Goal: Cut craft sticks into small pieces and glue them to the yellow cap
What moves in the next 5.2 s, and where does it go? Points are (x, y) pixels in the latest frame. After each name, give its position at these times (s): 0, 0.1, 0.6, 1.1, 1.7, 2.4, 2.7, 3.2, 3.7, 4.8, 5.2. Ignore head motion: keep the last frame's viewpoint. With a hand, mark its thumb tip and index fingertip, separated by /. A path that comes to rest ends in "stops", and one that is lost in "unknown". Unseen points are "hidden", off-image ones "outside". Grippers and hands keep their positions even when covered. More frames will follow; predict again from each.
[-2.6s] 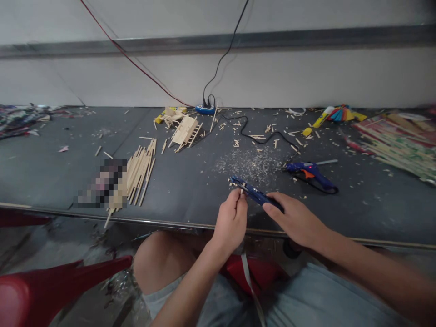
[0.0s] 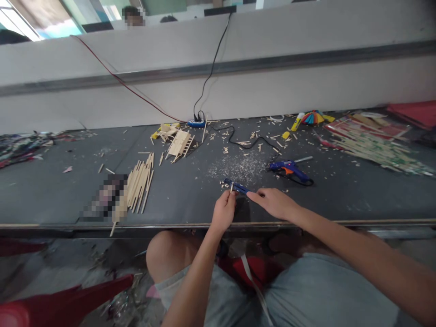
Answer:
blue hand cutter: (241, 189) (241, 189) (241, 189) (242, 187) (253, 173) (249, 184) (248, 182) (248, 180) (249, 182) (243, 193) (242, 190)
thin wooden craft stick: (231, 191) (231, 191) (230, 190) (231, 189) (241, 170) (235, 186) (234, 180) (235, 180) (234, 181) (231, 193) (232, 193)
left hand: (235, 192)/(239, 196) (234, 192)/(239, 197) (234, 192)/(238, 196) (235, 188)/(238, 194) (244, 171)/(244, 181) (240, 184)/(241, 193) (237, 179)/(239, 191) (237, 180)/(242, 185) (236, 182)/(239, 188) (234, 193)/(236, 199) (234, 191)/(236, 195)
right hand: (248, 194)/(257, 203) (248, 194)/(257, 204) (248, 193)/(256, 203) (250, 192)/(257, 203) (259, 179)/(263, 191) (254, 187)/(254, 190) (254, 183)/(253, 187) (254, 185)/(254, 190) (254, 188)/(254, 188) (248, 197)/(259, 206) (246, 193)/(260, 206)

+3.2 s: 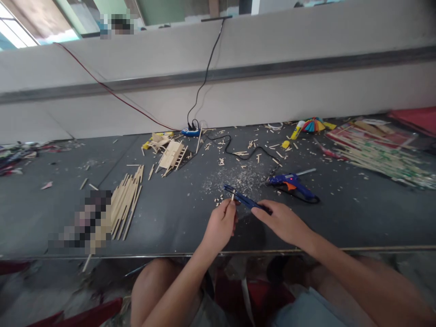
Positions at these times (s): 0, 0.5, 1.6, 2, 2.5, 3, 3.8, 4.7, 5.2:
blue hand cutter: (247, 201) (248, 203) (241, 215) (240, 211) (244, 209) (251, 204) (243, 193) (260, 192) (266, 192)
thin wooden craft stick: (232, 200) (231, 201) (228, 215) (228, 215) (230, 210) (224, 222) (214, 205) (230, 200) (223, 194)
left hand: (234, 202)/(241, 206) (233, 203)/(237, 211) (231, 216)/(234, 223) (232, 214)/(233, 219) (234, 210)/(236, 216) (228, 208)/(230, 213) (217, 204)/(222, 208) (227, 203)/(228, 208) (221, 200)/(222, 204)
right hand: (254, 208)/(255, 212) (254, 212)/(254, 208) (247, 222)/(260, 229) (245, 216)/(262, 229) (249, 212)/(266, 227) (254, 210)/(273, 216) (244, 203)/(259, 200) (266, 200)/(273, 207) (273, 201)/(278, 209)

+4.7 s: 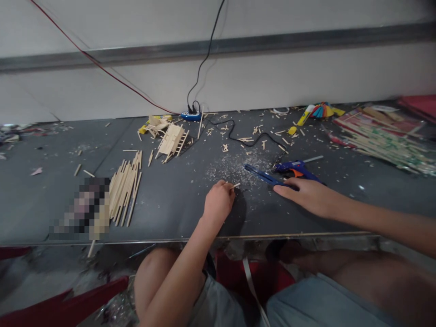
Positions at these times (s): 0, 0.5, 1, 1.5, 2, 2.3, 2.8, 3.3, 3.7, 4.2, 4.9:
blue hand cutter: (268, 178) (274, 178) (274, 178) (273, 180) (269, 182) (267, 186) (260, 196) (257, 195) (254, 195) (254, 194) (251, 192)
thin wooden craft stick: (234, 186) (228, 181) (218, 177) (188, 169) (213, 176) (231, 188) (237, 194) (235, 193) (234, 193) stops
left hand: (232, 190)/(232, 195) (226, 186)/(227, 191) (219, 184)/(220, 189) (193, 177)/(194, 178) (216, 180)/(219, 179) (233, 192)/(239, 194) (240, 199)/(240, 208) (236, 197)/(238, 209) (236, 196)/(239, 208) (235, 196)/(238, 207) (232, 194)/(235, 205)
right hand: (276, 186)/(280, 193) (283, 187)/(286, 195) (283, 187)/(285, 195) (282, 189)/(284, 197) (277, 190)/(279, 197) (274, 194)/(275, 196) (266, 205)/(269, 199) (263, 204)/(267, 198) (260, 204)/(264, 199) (260, 204)/(265, 198) (257, 202)/(262, 197)

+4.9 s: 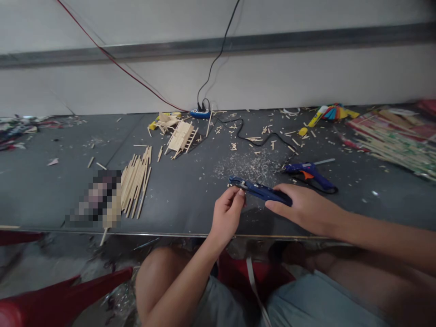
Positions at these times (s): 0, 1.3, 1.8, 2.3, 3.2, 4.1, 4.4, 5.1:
thin wooden craft stick: (240, 189) (239, 190) (239, 192) (240, 190) (239, 188) (197, 143) (199, 144) (228, 178)
left hand: (242, 192)/(244, 203) (240, 192)/(241, 204) (240, 192)/(244, 200) (242, 191)/(246, 197) (240, 189)/(244, 194) (201, 149)/(197, 149) (201, 148)/(199, 149) (230, 179)/(228, 183)
right hand: (267, 201)/(271, 196) (261, 200)/(270, 197) (259, 198)/(268, 200) (259, 195)/(274, 204) (264, 191)/(283, 203) (275, 194)/(286, 205) (275, 192)/(284, 203) (276, 192)/(283, 202)

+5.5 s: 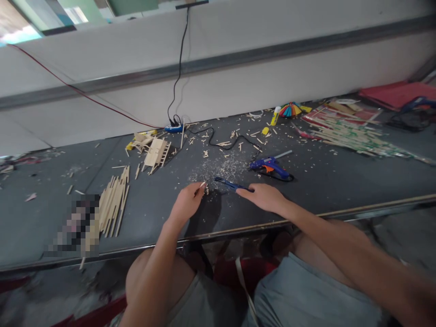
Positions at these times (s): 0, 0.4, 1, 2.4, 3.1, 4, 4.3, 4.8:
blue hand cutter: (232, 185) (228, 181) (231, 186) (234, 185) (239, 182) (242, 185) (235, 189) (233, 189)
thin wooden craft stick: (202, 185) (209, 190) (207, 189) (187, 188) (187, 188) (208, 186) (214, 185) (214, 186)
left hand: (204, 187)/(206, 190) (211, 191)/(214, 194) (208, 194)/(212, 193) unknown
right hand: (238, 190)/(251, 200) (237, 188)/(246, 200) (234, 199)/(236, 186) (239, 195)/(245, 178) (241, 194)/(249, 177) (242, 198)/(249, 180) (238, 203)/(240, 188) (236, 201)/(239, 191)

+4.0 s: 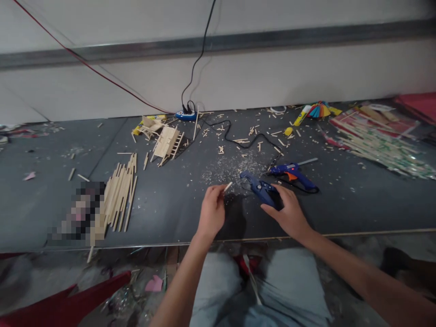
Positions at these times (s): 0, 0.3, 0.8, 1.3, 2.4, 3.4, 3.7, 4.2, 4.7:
blue hand cutter: (262, 190) (256, 194) (254, 195) (253, 192) (251, 191) (249, 190) (248, 192) stops
thin wooden craft stick: (227, 188) (237, 190) (237, 191) (235, 189) (234, 188) (234, 188) (234, 191) stops
left hand: (220, 195)/(229, 188) (237, 197)/(242, 191) (235, 197)/(240, 188) (234, 193)/(241, 187) (235, 191)/(240, 189) (235, 191)/(238, 186) (233, 193)/(238, 191) (234, 193)/(239, 190) (233, 194)/(239, 194)
right hand: (262, 204)/(270, 186) (260, 211)/(261, 193) (259, 209)/(260, 196) (259, 208)/(260, 193) (255, 204)/(257, 192) (252, 200)/(253, 199) (251, 203)/(256, 204) (253, 203)/(256, 199) (252, 204)/(258, 204)

